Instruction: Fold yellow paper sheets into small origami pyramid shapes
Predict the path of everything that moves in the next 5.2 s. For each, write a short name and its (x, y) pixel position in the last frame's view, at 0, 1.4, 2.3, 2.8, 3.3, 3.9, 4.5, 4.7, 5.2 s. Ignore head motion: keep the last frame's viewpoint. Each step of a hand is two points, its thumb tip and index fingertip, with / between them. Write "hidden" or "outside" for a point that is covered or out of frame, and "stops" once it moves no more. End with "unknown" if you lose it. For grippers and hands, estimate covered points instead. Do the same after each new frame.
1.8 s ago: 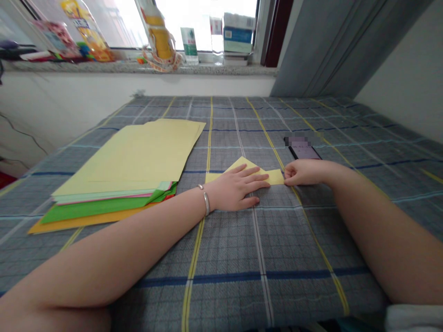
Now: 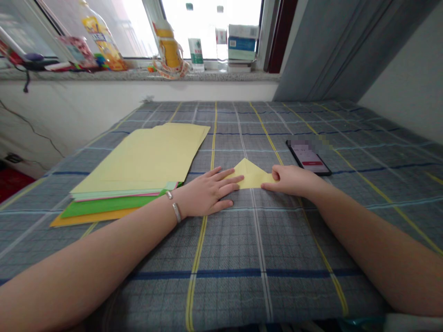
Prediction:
folded yellow paper: (248, 175) (243, 174) (248, 168) (253, 178) (261, 175) (257, 173) (252, 174) (252, 172) (253, 169)
left hand: (233, 204)/(242, 190) (218, 188)/(220, 171) (215, 180)/(215, 177) (223, 192)/(226, 184) (240, 191)/(242, 182) (234, 191)/(236, 178) (232, 190)/(236, 178) (232, 190)/(238, 177) (232, 190)/(240, 177)
right hand: (262, 186)/(277, 183) (271, 177)/(279, 173) (279, 166)/(280, 166) (276, 170)/(271, 160) (278, 162)/(274, 151) (256, 197)/(253, 192) (260, 187)/(254, 187) (255, 194)/(249, 191) (245, 189)/(250, 191)

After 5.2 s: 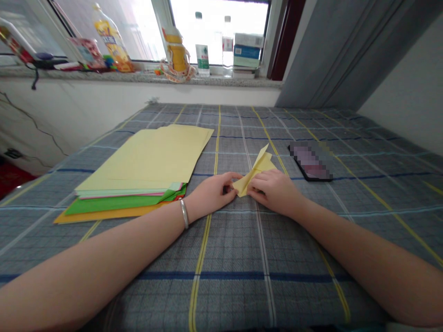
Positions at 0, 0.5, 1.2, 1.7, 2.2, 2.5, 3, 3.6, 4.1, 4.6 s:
left hand: (236, 193)/(244, 180) (236, 193)/(242, 186) (242, 203)/(248, 198) (240, 204)/(245, 199) (240, 204)/(245, 199) (240, 204)/(245, 199) (244, 204)/(250, 197) (242, 205)/(243, 201) (239, 207)/(241, 203) (239, 204)/(248, 201)
right hand: (248, 192)/(253, 194) (248, 189)/(252, 191) (250, 185)/(255, 190) (253, 189)/(257, 186) (251, 192)/(255, 178) (252, 192)/(257, 172) (256, 192)/(257, 186) (261, 189)/(259, 184) (254, 187)/(258, 185) (254, 186)/(261, 179)

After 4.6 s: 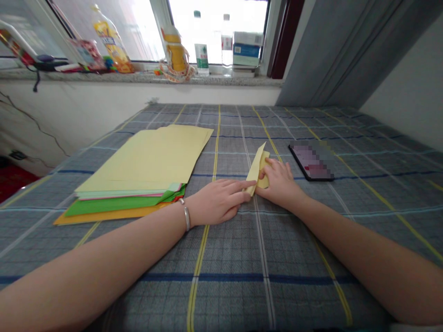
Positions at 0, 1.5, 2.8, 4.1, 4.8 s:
folded yellow paper: (258, 172) (247, 171) (231, 173) (227, 172) (227, 172)
left hand: (238, 205)/(247, 201) (239, 200)/(246, 162) (244, 198)/(241, 194) (239, 198)/(251, 187) (242, 203)/(252, 193)
right hand: (253, 186)/(261, 179) (255, 186)/(253, 156) (250, 204)/(238, 177) (251, 187)/(259, 190) (252, 186)/(258, 190)

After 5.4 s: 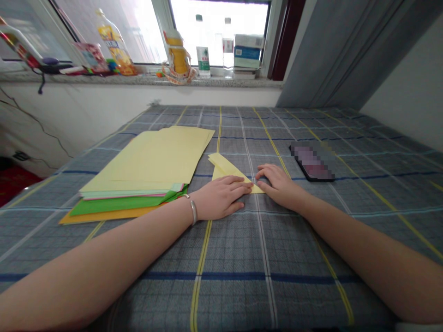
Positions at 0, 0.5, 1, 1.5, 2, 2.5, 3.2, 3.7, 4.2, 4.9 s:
folded yellow paper: (229, 172) (229, 173) (228, 173) (230, 174) (231, 174) (232, 174) (233, 176) (231, 177) (219, 161) (244, 188)
left hand: (244, 206)/(253, 191) (246, 210)/(255, 193) (250, 203)/(256, 196) (244, 202)/(253, 195) (240, 200)/(247, 195) (236, 195)/(240, 193) (237, 185)/(238, 171) (227, 177)/(221, 163) (230, 166)/(225, 151) (234, 189)/(246, 181)
right hand: (258, 183)/(256, 180) (256, 190)/(254, 177) (257, 190)/(255, 175) (264, 191)/(257, 175) (267, 192)/(257, 176) (265, 184)/(257, 179) (251, 189)/(257, 189) (254, 187)/(260, 189) (259, 180)/(262, 181) (260, 181)/(249, 170)

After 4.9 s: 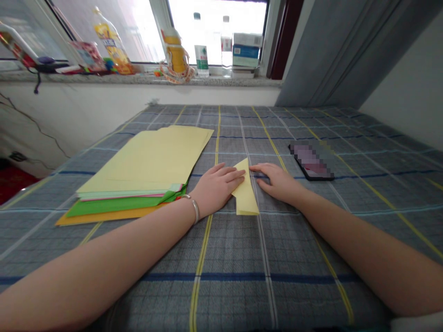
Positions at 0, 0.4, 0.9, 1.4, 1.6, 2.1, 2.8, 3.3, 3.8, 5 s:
folded yellow paper: (243, 187) (244, 188) (240, 189) (235, 185) stops
left hand: (234, 188)/(246, 181) (238, 192)/(244, 185) (248, 211)/(254, 189) (242, 195)/(244, 179) (241, 191)/(242, 179) (240, 191)/(243, 180) (238, 194)/(240, 182) (238, 192)/(243, 180) (238, 193)/(244, 183) (242, 198)/(248, 180)
right hand: (259, 181)/(249, 170) (258, 185)/(244, 174) (265, 190)/(243, 173) (252, 207)/(240, 177) (251, 210)/(236, 182) (256, 195)/(239, 195) (263, 208)/(246, 196) (254, 199)/(248, 197) (249, 197)/(251, 197) (248, 193)/(244, 175)

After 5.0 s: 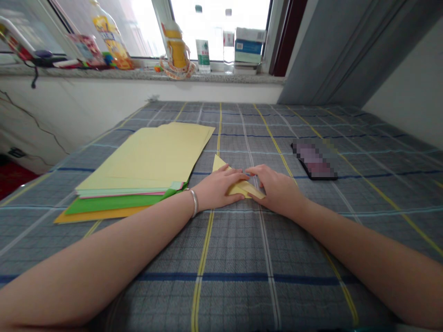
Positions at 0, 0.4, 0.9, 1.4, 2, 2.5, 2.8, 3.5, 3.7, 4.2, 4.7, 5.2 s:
left hand: (244, 197)/(250, 179) (243, 196)/(250, 189) (242, 199)/(254, 197) (243, 202)/(249, 200) (240, 205)/(246, 202) (248, 210)/(251, 195) (247, 208)/(253, 201) (248, 205)/(256, 200) (247, 203)/(253, 201) (243, 201)/(248, 199) (238, 198)/(243, 199) (243, 197)/(240, 195)
right hand: (250, 192)/(246, 174) (252, 191)/(246, 175) (253, 191)/(248, 171) (264, 195)/(248, 173) (264, 191)/(251, 172) (263, 190)/(249, 173) (257, 190)/(248, 174) (253, 193)/(249, 172) (256, 193)/(248, 171) (265, 194)/(250, 170) (268, 194)/(250, 173) (250, 200)/(254, 192)

